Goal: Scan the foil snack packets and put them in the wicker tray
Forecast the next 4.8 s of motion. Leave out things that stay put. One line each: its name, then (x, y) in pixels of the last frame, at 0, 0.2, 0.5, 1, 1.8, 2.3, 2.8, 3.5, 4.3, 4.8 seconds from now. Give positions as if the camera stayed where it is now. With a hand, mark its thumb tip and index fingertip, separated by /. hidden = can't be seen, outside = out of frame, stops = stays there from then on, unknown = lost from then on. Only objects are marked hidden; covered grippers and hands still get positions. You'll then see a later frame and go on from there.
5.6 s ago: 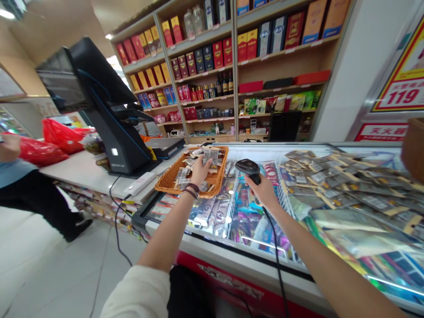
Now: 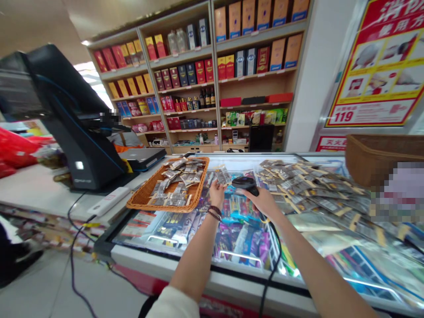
black barcode scanner: (246, 184) (246, 184) (262, 181) (334, 181) (234, 173) (234, 178) (237, 178) (245, 181) (247, 180) (315, 173)
foil snack packet: (222, 176) (222, 177) (226, 177) (274, 167) hidden hidden hidden hidden hidden hidden
left hand: (224, 184)/(223, 179) (225, 183)/(223, 179) (230, 178)/(228, 178) (272, 171)/(271, 168) (187, 179)/(188, 175) unknown
right hand: (240, 190)/(248, 198) (240, 190)/(248, 197) (256, 186)/(263, 195) (320, 183)/(326, 197) (228, 178)/(233, 187) (228, 182)/(233, 190) (231, 182)/(236, 189) (238, 187)/(245, 195) (240, 185)/(248, 193) (303, 174)/(307, 186)

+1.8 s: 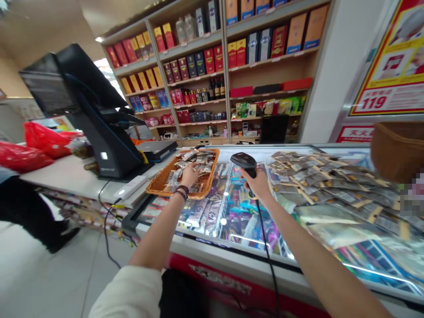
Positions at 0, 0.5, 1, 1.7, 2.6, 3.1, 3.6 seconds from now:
black barcode scanner: (245, 163) (245, 168) (248, 167) (256, 171) (258, 170) (333, 163) (320, 163)
right hand: (239, 167)/(244, 176) (239, 172)/(243, 179) (242, 171)/(247, 179) (249, 176)/(256, 185) (251, 174)/(259, 182) (320, 163)/(322, 176) (309, 166)/(311, 178)

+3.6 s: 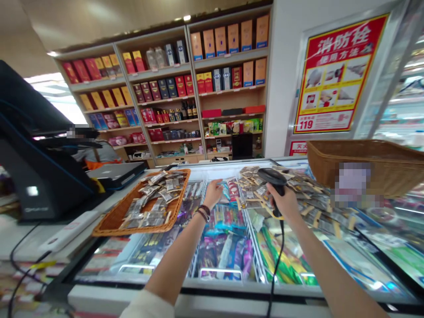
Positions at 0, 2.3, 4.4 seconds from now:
black barcode scanner: (273, 179) (217, 192) (244, 183)
left hand: (223, 187)/(224, 181) (209, 195)/(205, 189) (208, 183)/(208, 180)
right hand: (265, 183)/(269, 193) (210, 197)/(219, 206) (237, 188)/(244, 197)

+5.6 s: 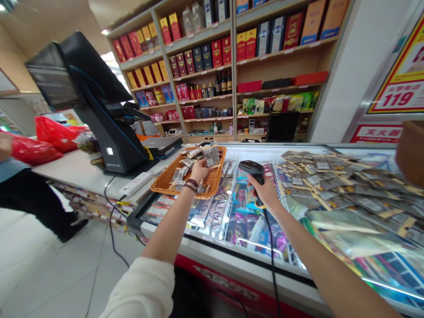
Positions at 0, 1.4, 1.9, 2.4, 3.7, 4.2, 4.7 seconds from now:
black barcode scanner: (253, 170) (264, 171) (296, 166) (369, 178) (259, 170) (266, 168) (260, 172)
foil snack packet: (211, 155) (244, 168) (247, 164) (316, 159) hidden hidden hidden
left hand: (218, 166)/(211, 159) (247, 180)/(244, 175) (254, 174)/(250, 170) (318, 155)/(315, 154) unknown
right hand: (246, 174)/(252, 181) (257, 176)/(263, 188) (286, 168)/(291, 180) (354, 179)/(357, 193) (252, 175)/(256, 183) (259, 173)/(262, 181) (254, 176)/(259, 187)

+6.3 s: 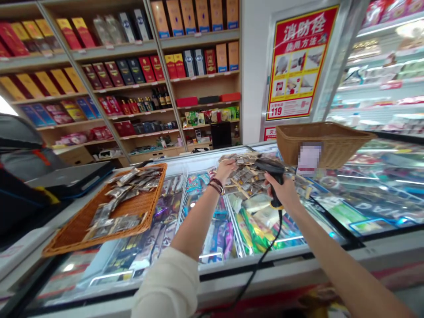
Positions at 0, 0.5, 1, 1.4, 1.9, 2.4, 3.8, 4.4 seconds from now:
black barcode scanner: (271, 169) (216, 172) (196, 179) (196, 180) (196, 181) (207, 176) (209, 177) (267, 162)
foil snack packet: hidden hidden (137, 215) (143, 201) (139, 200) hidden (193, 178) (241, 156)
left hand: (238, 163)/(238, 160) (156, 178)/(156, 173) (133, 226)/(129, 208) (142, 203)/(138, 202) (138, 201)/(127, 208) unknown
right hand: (262, 172)/(269, 181) (209, 177)/(217, 184) (190, 186)/(198, 193) (189, 187)/(198, 192) (189, 188)/(199, 193) (199, 184)/(207, 190) (202, 183)/(210, 190) (259, 164)/(263, 173)

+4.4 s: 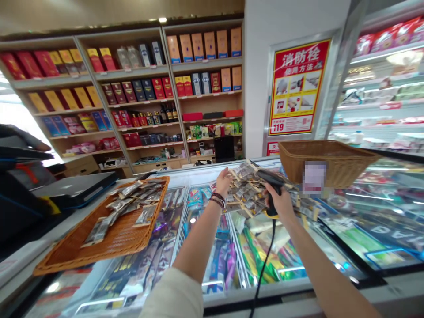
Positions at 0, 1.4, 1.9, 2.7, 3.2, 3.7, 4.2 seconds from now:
black barcode scanner: (271, 180) (185, 196) (190, 193) (184, 202) (220, 184) (277, 171) (249, 173)
foil snack packet: (146, 216) (146, 203) (178, 199) (173, 201) (183, 197) (234, 178) hidden
left hand: (234, 177)/(228, 169) (151, 207)/(145, 203) (185, 198)/(180, 196) (183, 205)/(177, 197) (188, 201)/(183, 194) (234, 182)/(231, 177) (205, 194)/(210, 187)
right hand: (262, 182)/(267, 191) (178, 202)/(187, 206) (182, 201)/(190, 208) (176, 208)/(187, 216) (215, 188)/(223, 197) (269, 172)/(276, 183) (243, 175)/(249, 184)

